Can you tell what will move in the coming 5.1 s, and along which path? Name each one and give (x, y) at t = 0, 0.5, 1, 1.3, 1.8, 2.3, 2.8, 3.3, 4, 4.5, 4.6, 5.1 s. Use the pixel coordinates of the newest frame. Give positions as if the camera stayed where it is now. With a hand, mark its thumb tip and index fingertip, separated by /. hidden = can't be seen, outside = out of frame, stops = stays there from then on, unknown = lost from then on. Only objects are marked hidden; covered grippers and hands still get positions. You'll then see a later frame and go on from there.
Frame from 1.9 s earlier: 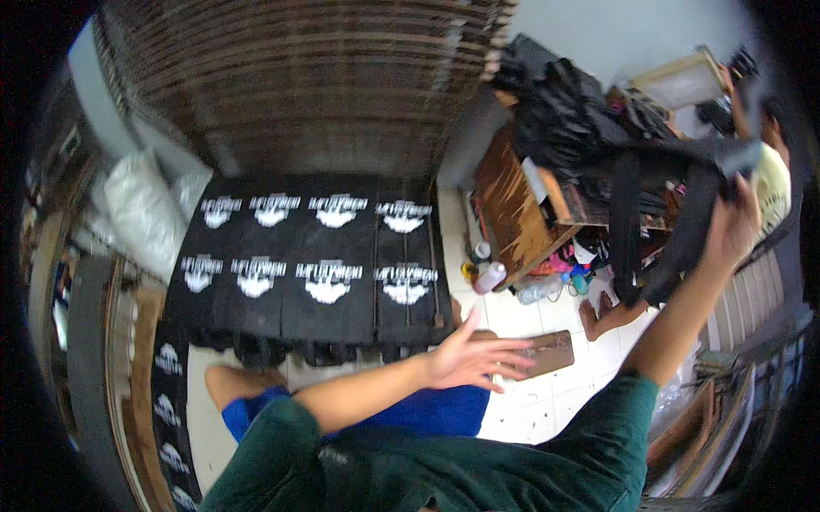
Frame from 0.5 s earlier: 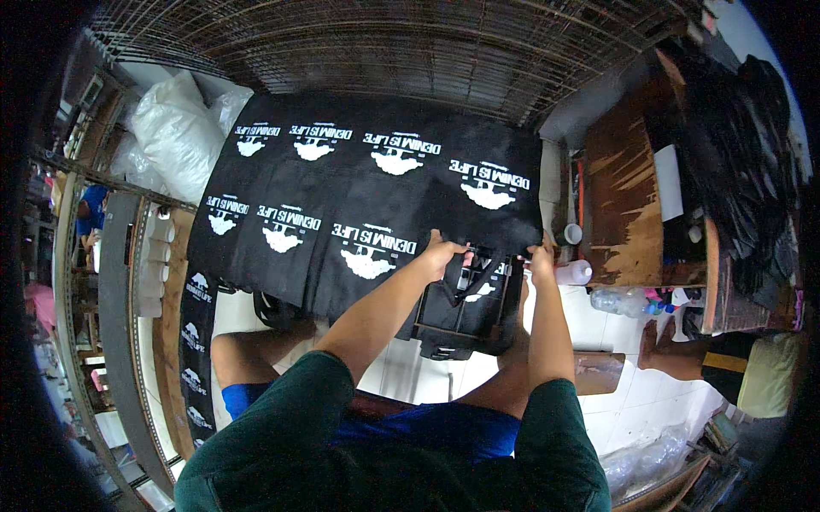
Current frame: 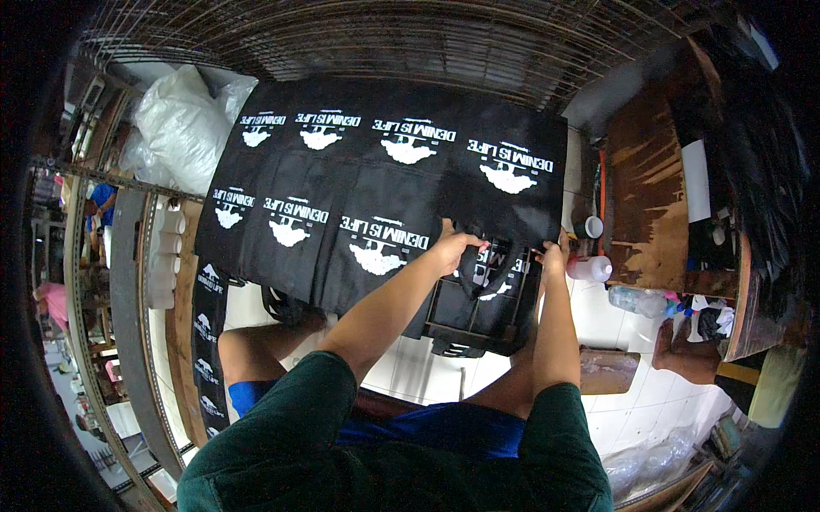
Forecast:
black printed tote bag: hidden hidden hidden hidden hidden hidden hidden hidden (476, 386) (488, 289) stops
left hand: (479, 244)/(464, 219) (476, 245)/(465, 221) (470, 245)/(435, 221) (448, 264)/(406, 228) (414, 370)/(398, 325) (383, 402)/(366, 358) (378, 397)/(361, 354) (490, 471)/(508, 452) (360, 382)/(401, 365) (425, 307)/(421, 286) (426, 307)/(422, 286) (427, 298)/(421, 278)
right hand: (546, 244)/(556, 225) (548, 242)/(560, 227) (545, 239)/(558, 226) (545, 236)/(561, 228) (565, 246)/(582, 242) (764, 391)/(775, 365) unknown

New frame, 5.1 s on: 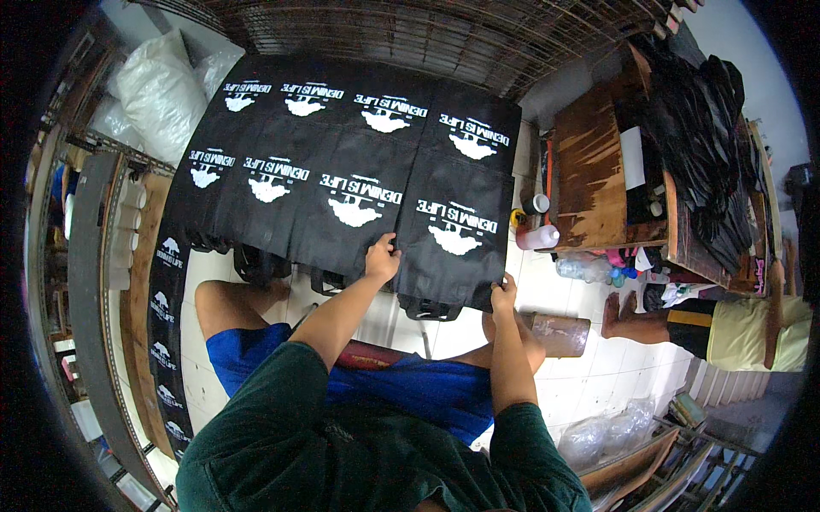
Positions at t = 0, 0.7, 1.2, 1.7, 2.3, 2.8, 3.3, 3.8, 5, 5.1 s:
wire drying rack shelf: hidden (387, 21) outside (358, 99) (340, 158) stops
black printed tote bag: hidden hidden hidden hidden hidden hidden (720, 154) hidden (206, 115) (213, 113)
left hand: (397, 253)/(392, 235) (401, 204)/(389, 175) outside (352, 145)/(334, 140) (362, 280)/(348, 254) (347, 311)/(342, 280) (339, 335)/(334, 302) (371, 350)/(372, 318) (191, 165)/(193, 166) (197, 163)/(198, 163)
right hand: (493, 283)/(499, 270) (508, 276)/(522, 269) (538, 322)/(551, 316) (539, 317)/(548, 312) (538, 314)/(548, 308) (687, 298)/(695, 289) (756, 200)/(751, 188) unknown

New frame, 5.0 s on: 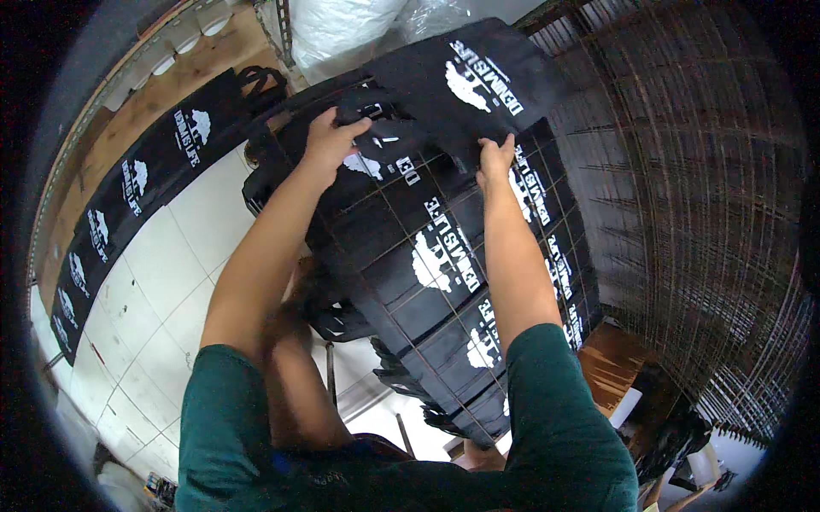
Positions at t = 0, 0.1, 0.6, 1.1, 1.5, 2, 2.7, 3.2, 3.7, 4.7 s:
left hand: (371, 118)/(365, 115) (377, 122)/(372, 117) (372, 112)/(350, 104) (352, 130)/(302, 96) (358, 281)/(332, 197) (395, 400)/(404, 339) (384, 367)/(399, 328) (372, 436)/(379, 401) (381, 431)/(382, 393) (372, 418)/(372, 383)
right hand: (482, 140)/(513, 135) (480, 142)/(509, 140) (472, 140)/(501, 143) (477, 142)/(504, 143) (477, 142)/(506, 143) (485, 139)/(518, 145) (620, 427)/(629, 433) (608, 482)/(616, 485) (600, 479)/(615, 482) (633, 507)/(630, 492)

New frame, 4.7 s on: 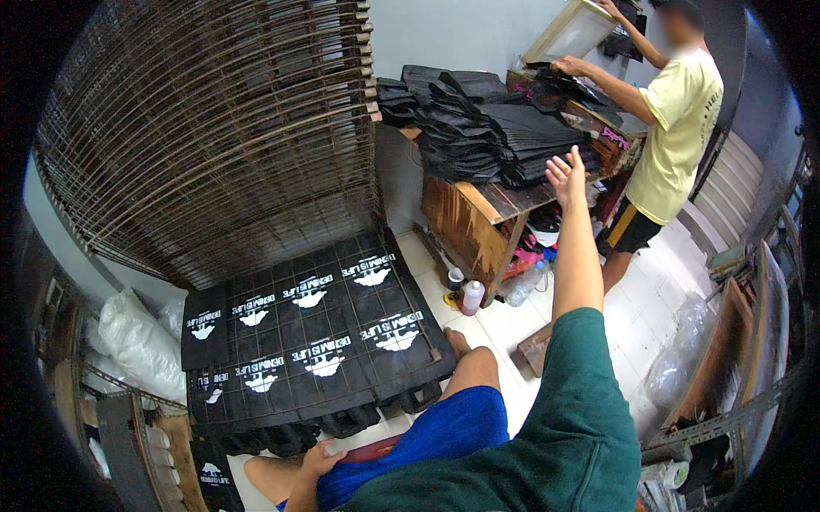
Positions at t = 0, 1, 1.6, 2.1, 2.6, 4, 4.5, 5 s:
black printed tote bag: (570, 87) (537, 88) (202, 382) (171, 397) (211, 404) (210, 395) stops
left hand: (347, 454)/(332, 443) (439, 396)/(436, 380) (252, 440)/(283, 412) (184, 443)/(180, 438) (212, 439)/(204, 437) (240, 471)/(227, 478) (256, 494)/(246, 489) (392, 448)/(379, 424)
right hand: (576, 148)/(568, 156) (511, 23)/(513, 10) (169, 327)/(168, 299) (188, 365)/(186, 332) (244, 387)/(241, 371) (317, 365)/(315, 349) (406, 342)/(406, 326) (464, 326)/(469, 314)

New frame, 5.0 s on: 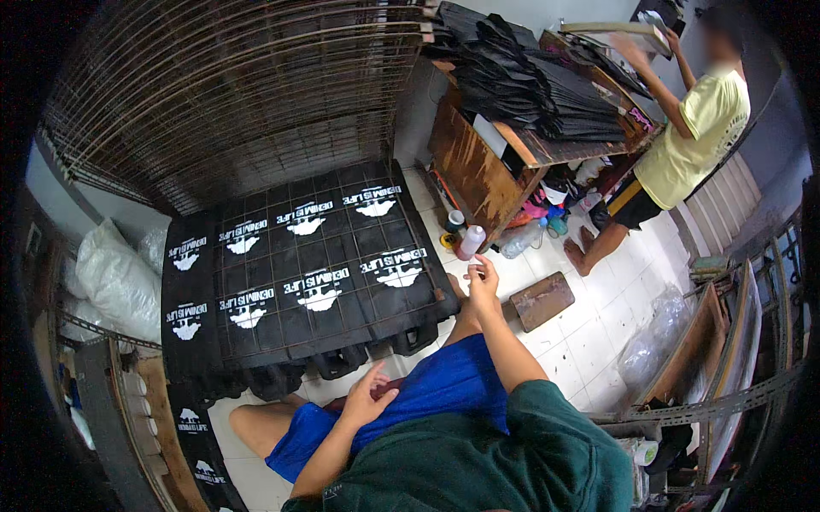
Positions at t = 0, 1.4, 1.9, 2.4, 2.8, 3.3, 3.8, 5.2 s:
black printed tote bag: hidden (555, 64) (242, 248) (230, 263) (232, 249) stops
left hand: (390, 395)/(376, 367) (402, 366)/(411, 357) (267, 365)/(324, 342) (237, 316)/(236, 310) (224, 295)/(217, 287) (226, 298)/(218, 294) (224, 299)/(215, 295) (301, 388)/(270, 361)
right hand: (468, 267)/(473, 255) (557, 35)/(553, 24) (196, 216)/(187, 197) (277, 249)/(269, 223) (272, 250)/(271, 227) (274, 245)/(277, 224) (274, 245)/(279, 224) (375, 281)/(376, 255)

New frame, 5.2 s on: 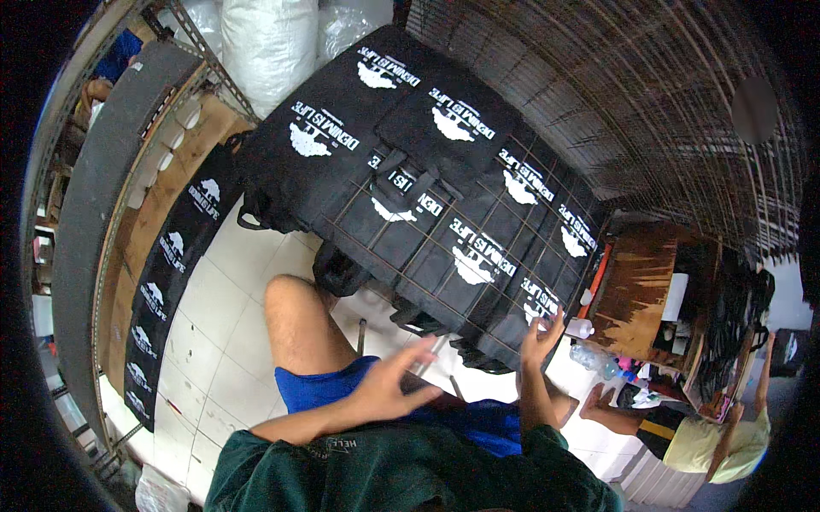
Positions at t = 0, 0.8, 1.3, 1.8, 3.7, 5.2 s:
left hand: (433, 388)/(429, 336) (455, 423)/(461, 393) (456, 402)/(454, 380) (449, 396)/(447, 374) (485, 376)/(480, 355) (355, 279)/(365, 236)
right hand: (535, 320)/(560, 307) (520, 364)/(540, 353) (516, 356)/(530, 346) (542, 362)/(558, 352) (742, 357)/(760, 339) (506, 280)/(519, 243)

